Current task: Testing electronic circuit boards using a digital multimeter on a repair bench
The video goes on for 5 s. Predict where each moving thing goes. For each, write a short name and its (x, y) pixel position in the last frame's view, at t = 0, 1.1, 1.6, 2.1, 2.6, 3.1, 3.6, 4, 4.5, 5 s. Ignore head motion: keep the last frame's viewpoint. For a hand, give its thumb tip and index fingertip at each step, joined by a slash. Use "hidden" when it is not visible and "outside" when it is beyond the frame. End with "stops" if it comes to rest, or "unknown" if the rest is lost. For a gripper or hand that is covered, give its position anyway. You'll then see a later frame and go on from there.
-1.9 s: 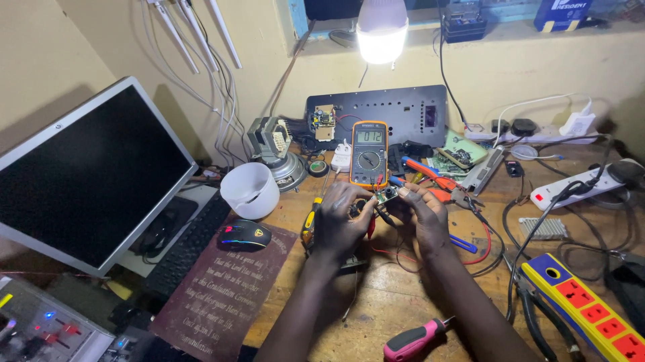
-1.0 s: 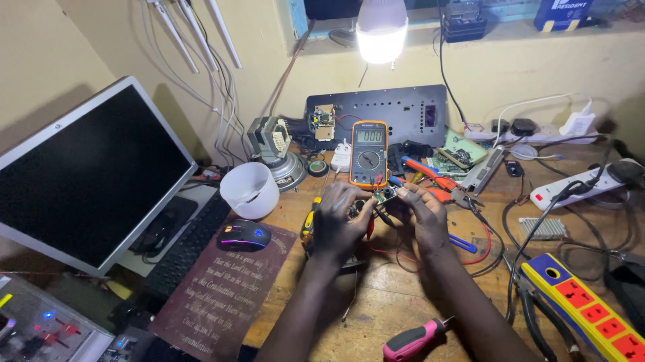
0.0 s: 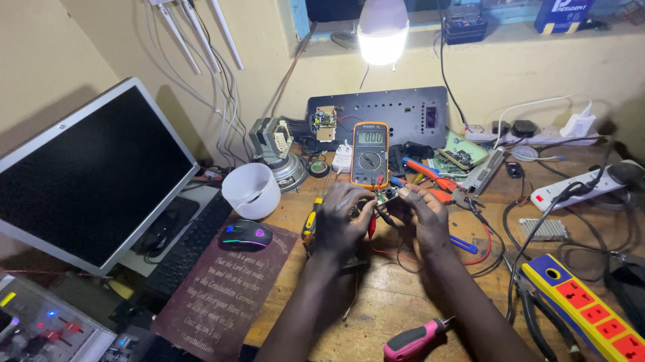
long green circuit board with knobs: (374, 200) (362, 205) (354, 202) (355, 201) (356, 205) (349, 200) (337, 201) (337, 202) (339, 203) (344, 205)
red alligator clip test lead: (372, 226) (372, 226) (372, 226) (361, 217) (339, 255) (339, 255) (334, 256) (339, 247) (349, 211) (347, 216)
black alligator clip test lead: (387, 217) (387, 217) (373, 212) (369, 216) (371, 222) (360, 219) hidden hidden hidden hidden
left hand: (373, 201)/(373, 199) (347, 224)/(344, 202) (340, 218)/(332, 202) (342, 218)/(335, 203) (342, 220)/(336, 206) (332, 220)/(327, 203) (328, 216)/(316, 203) (328, 215)/(316, 203) (330, 217)/(318, 204) (333, 221)/(323, 206)
right hand: (400, 192)/(405, 186) (399, 188)/(404, 184) (376, 207)/(382, 202) (373, 214)/(372, 218) (375, 218)/(366, 221) (372, 223)/(369, 224) (345, 264)/(348, 252) (346, 251)/(353, 244) (353, 219)/(349, 226) (350, 218)/(350, 234)

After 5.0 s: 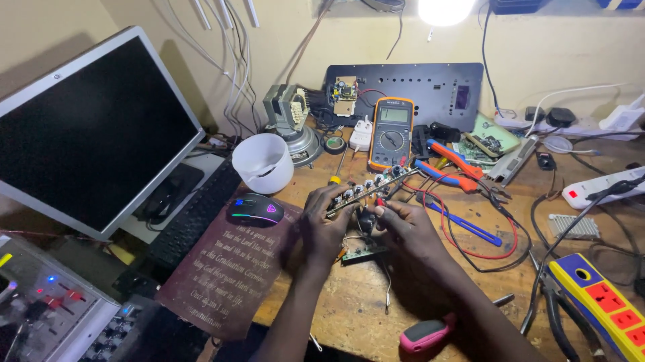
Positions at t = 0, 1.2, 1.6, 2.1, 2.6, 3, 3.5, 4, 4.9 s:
black alligator clip test lead: hidden hidden hidden (361, 220) (375, 206) (376, 206) (375, 207) (374, 208) hidden
right hand: (375, 203)/(374, 219) (383, 205)/(378, 206) (399, 204)/(397, 192) (365, 229)/(362, 215) (381, 208)/(400, 204) (380, 207)/(404, 204) (381, 206)/(405, 203) (377, 209)/(399, 203) (373, 191)/(374, 175)

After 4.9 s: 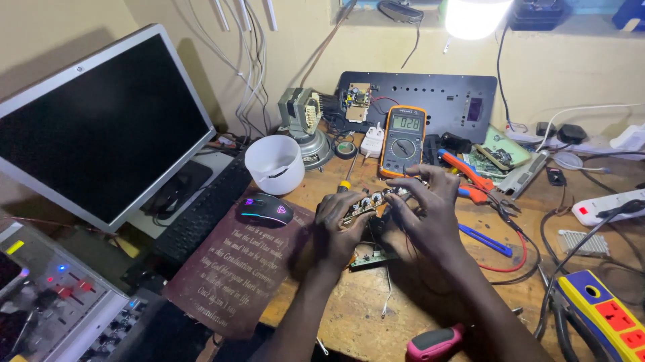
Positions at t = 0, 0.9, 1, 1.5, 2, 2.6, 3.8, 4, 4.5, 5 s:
long green circuit board with knobs: (377, 201) (384, 203) (384, 203) (384, 204) (384, 205) (385, 205) (383, 205) (383, 202) (375, 188) (380, 190)
red alligator clip test lead: (407, 208) (407, 208) (407, 208) (407, 208) (407, 208) (407, 208) (407, 208) (407, 208) (393, 197) (397, 189)
left hand: (375, 210)/(365, 195) (375, 214)/(371, 200) (378, 215)/(372, 200) (380, 214)/(372, 198) (379, 216)/(371, 201) (380, 216)/(372, 200) (380, 214)/(371, 199) (379, 214)/(368, 195) (362, 200)/(339, 183) (348, 192)/(345, 184)
right hand: (388, 196)/(390, 180) (400, 198)/(408, 194) (401, 198)/(408, 192) (402, 196)/(405, 187) (409, 197)/(400, 194) (405, 196)/(404, 191) (403, 195)/(407, 188) (402, 191)/(412, 169) (384, 200)/(384, 211) (395, 195)/(391, 205)

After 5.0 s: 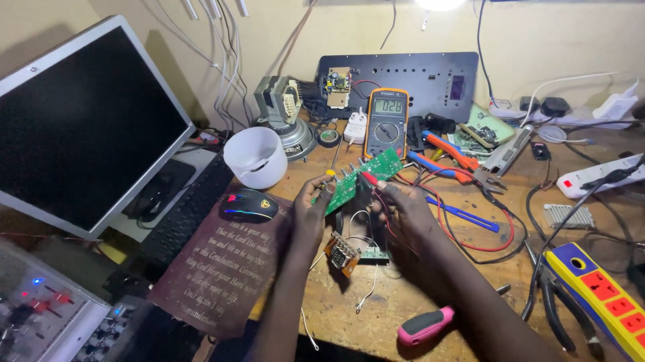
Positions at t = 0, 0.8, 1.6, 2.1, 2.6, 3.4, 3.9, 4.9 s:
long green circuit board with knobs: (361, 179) (362, 182) (372, 187) (377, 183) (377, 182) (382, 180) (373, 175) (375, 176)
red alligator clip test lead: (370, 179) (379, 201) (379, 201) (379, 201) (379, 201) (379, 201) (374, 195) (390, 194)
left hand: (328, 183)/(325, 174) (325, 183)/(328, 178) (357, 180)/(363, 171) (360, 180)/(359, 176) (360, 180)/(361, 176) (371, 183)/(375, 179) (363, 175)/(364, 173) (368, 175)/(368, 173)
right hand: (376, 183)/(373, 194) (405, 171)/(422, 161) (402, 177)/(405, 169) (404, 176)/(407, 167) (406, 177)/(408, 168) (410, 174)/(410, 163) (367, 199)/(372, 194) (366, 201)/(389, 180)

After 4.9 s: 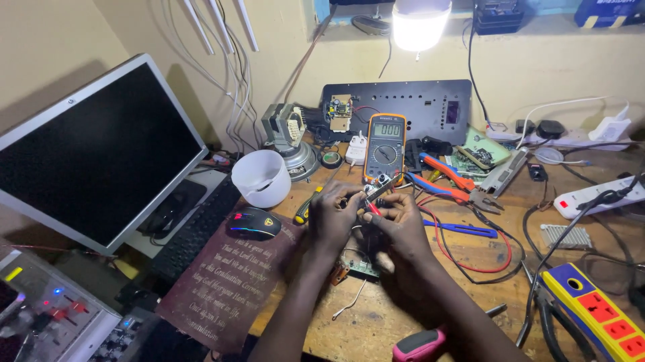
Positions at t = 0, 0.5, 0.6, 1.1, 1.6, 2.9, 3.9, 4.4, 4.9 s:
long green circuit board with knobs: (369, 194) (369, 194) (368, 195) (370, 195) (370, 197) (371, 195) (369, 195) (368, 196) (357, 204)
left hand: (362, 194)/(362, 191) (364, 196)/(364, 191) (364, 195)/(364, 192) (365, 197)/(365, 193) (365, 200)/(362, 197) (369, 195)/(355, 195) (366, 202)/(356, 197) (367, 200)/(361, 199) (345, 229)/(332, 211)
right hand: (360, 217)/(383, 199) (366, 217)/(385, 199) (366, 217)/(385, 199) (367, 217)/(385, 200) (367, 216)/(380, 199) (366, 214)/(382, 195) (368, 215)/(383, 197) (370, 215)/(383, 196) (373, 208)/(378, 197)

